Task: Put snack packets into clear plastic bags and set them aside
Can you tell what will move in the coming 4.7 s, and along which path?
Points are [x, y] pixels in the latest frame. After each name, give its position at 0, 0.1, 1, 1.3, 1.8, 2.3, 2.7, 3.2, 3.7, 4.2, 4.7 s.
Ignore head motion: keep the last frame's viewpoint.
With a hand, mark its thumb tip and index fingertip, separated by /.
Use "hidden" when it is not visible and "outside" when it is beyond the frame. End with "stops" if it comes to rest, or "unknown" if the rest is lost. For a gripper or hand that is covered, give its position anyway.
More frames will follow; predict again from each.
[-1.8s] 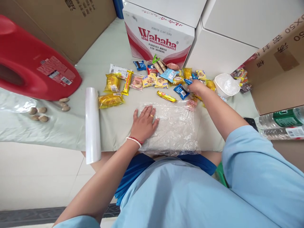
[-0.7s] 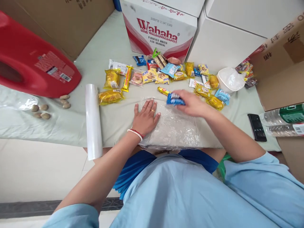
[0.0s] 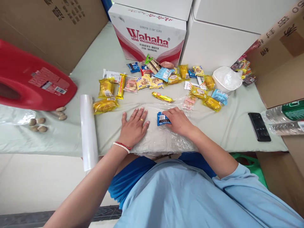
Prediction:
clear plastic bag: [164, 132] [164, 131] [161, 133] [162, 133] [167, 132] [175, 128] [176, 131] [175, 133] [172, 139] [168, 133] [165, 129]
left hand: [148, 122]/[149, 110] [149, 122]/[149, 110] [149, 122]/[149, 110] [148, 121]/[146, 110] [140, 146]/[144, 134] [154, 133]/[158, 121] [142, 130]/[147, 125] [162, 142]/[166, 144] [157, 137]/[150, 124] [147, 118]/[148, 117] [142, 109]/[142, 112]
right hand: [166, 123]/[162, 114] [166, 123]/[161, 113] [162, 124]/[159, 114] [164, 127]/[159, 115] [186, 157]/[178, 145] [186, 148]/[180, 148] [180, 136]/[179, 128] [153, 167]/[148, 167] [164, 124]/[158, 122] [155, 105]/[153, 106] [164, 126]/[161, 119]

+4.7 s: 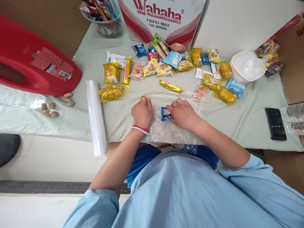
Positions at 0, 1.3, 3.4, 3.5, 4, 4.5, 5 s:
dark blue snack packet: [168, 114] [169, 116] [166, 115] [165, 115] [173, 113] [169, 113] [161, 114]
clear plastic bag: [172, 120] [168, 122] [156, 114] [158, 115] [174, 115] [175, 115] [162, 114]
left hand: [149, 98]/[149, 102] [141, 142]/[154, 132] [141, 105]/[141, 103] [149, 106]/[145, 107] [175, 113]/[176, 118] [174, 124]/[178, 117] [161, 116]/[158, 113]
right hand: [171, 118]/[168, 110] [181, 153]/[175, 130] [173, 120]/[161, 119] [173, 120]/[161, 119] [180, 127]/[171, 127] [189, 114]/[189, 115] [167, 107]/[165, 107]

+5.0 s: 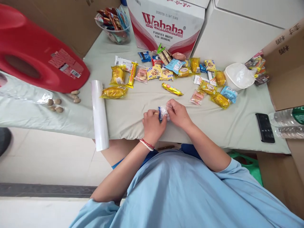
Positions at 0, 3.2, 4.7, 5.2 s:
clear round plastic tub: [115, 29] [115, 29] [260, 13] [282, 57]
left hand: [162, 115]/[160, 113] [148, 123]/[151, 121] [150, 121]/[152, 121] unknown

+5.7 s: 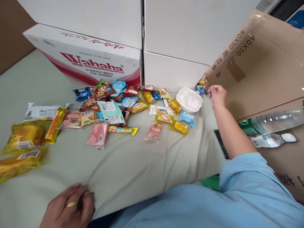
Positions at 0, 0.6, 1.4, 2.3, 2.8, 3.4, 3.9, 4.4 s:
clear plastic bag: hidden hidden hidden [124, 190] [104, 202] [107, 204] [126, 185] [121, 197]
wad of folded plastic bags: hidden hidden hidden outside [180, 131] [182, 120] stops
right hand: [211, 87]/[209, 87] [190, 100]/[191, 96] [198, 99]/[200, 100] [131, 180]/[130, 178] [193, 115]/[198, 113] [192, 111]/[192, 104] [132, 189]/[139, 182] [136, 196]/[141, 195]

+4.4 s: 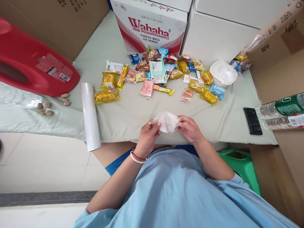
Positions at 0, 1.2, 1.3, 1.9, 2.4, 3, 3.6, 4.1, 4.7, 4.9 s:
clear plastic bag: [167, 122] [166, 122] [163, 121] [171, 119] [171, 121] [173, 111] [170, 116] [178, 115] [177, 115] [176, 119]
left hand: [163, 122]/[159, 127] [163, 123]/[160, 126] [159, 121]/[158, 125] [172, 127]/[169, 125] [166, 120]/[164, 122] [148, 113]/[143, 115] [153, 118]/[149, 122] [170, 136]/[173, 135] [172, 129]/[167, 128] [169, 125]/[160, 119]
right hand: [177, 124]/[179, 126] [167, 121]/[169, 116] [168, 118]/[170, 118] [173, 115]/[174, 114] [179, 117]/[175, 118] [193, 115]/[195, 118] [186, 108]/[186, 109] [170, 115]/[170, 115] [174, 117]/[173, 113] [177, 116]/[177, 112]

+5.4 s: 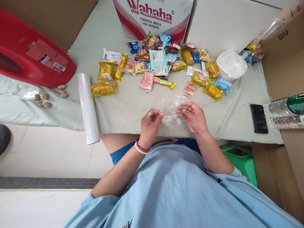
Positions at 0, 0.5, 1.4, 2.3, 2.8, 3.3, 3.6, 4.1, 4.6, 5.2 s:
clear plastic bag: [172, 113] [175, 114] [170, 119] [163, 117] [168, 116] [167, 117] [167, 116] [169, 119] [168, 117] [166, 120]
mint green snack packet: [159, 62] [159, 62] [159, 62] [159, 62] [159, 62] [157, 61] [168, 71] [163, 111] stops
dark brown snack bar: hidden hidden hidden hidden hidden hidden [159, 66] [162, 68] [177, 79] [175, 75]
light blue snack packet: hidden hidden hidden hidden hidden hidden [142, 54] [142, 54] [142, 54] [150, 87]
left hand: [165, 113]/[161, 116] [165, 110]/[158, 110] [157, 125]/[147, 129] [133, 129]/[126, 133] [152, 110]/[153, 101] [150, 109]/[150, 98] stops
right hand: [181, 109]/[182, 105] [186, 119]/[185, 119] [189, 91]/[177, 102] [185, 100]/[185, 101] [190, 100]/[189, 102] [164, 66]/[166, 65] [174, 67]/[173, 70] [163, 82]/[155, 79] [171, 71]/[171, 71] [168, 91]/[165, 91]

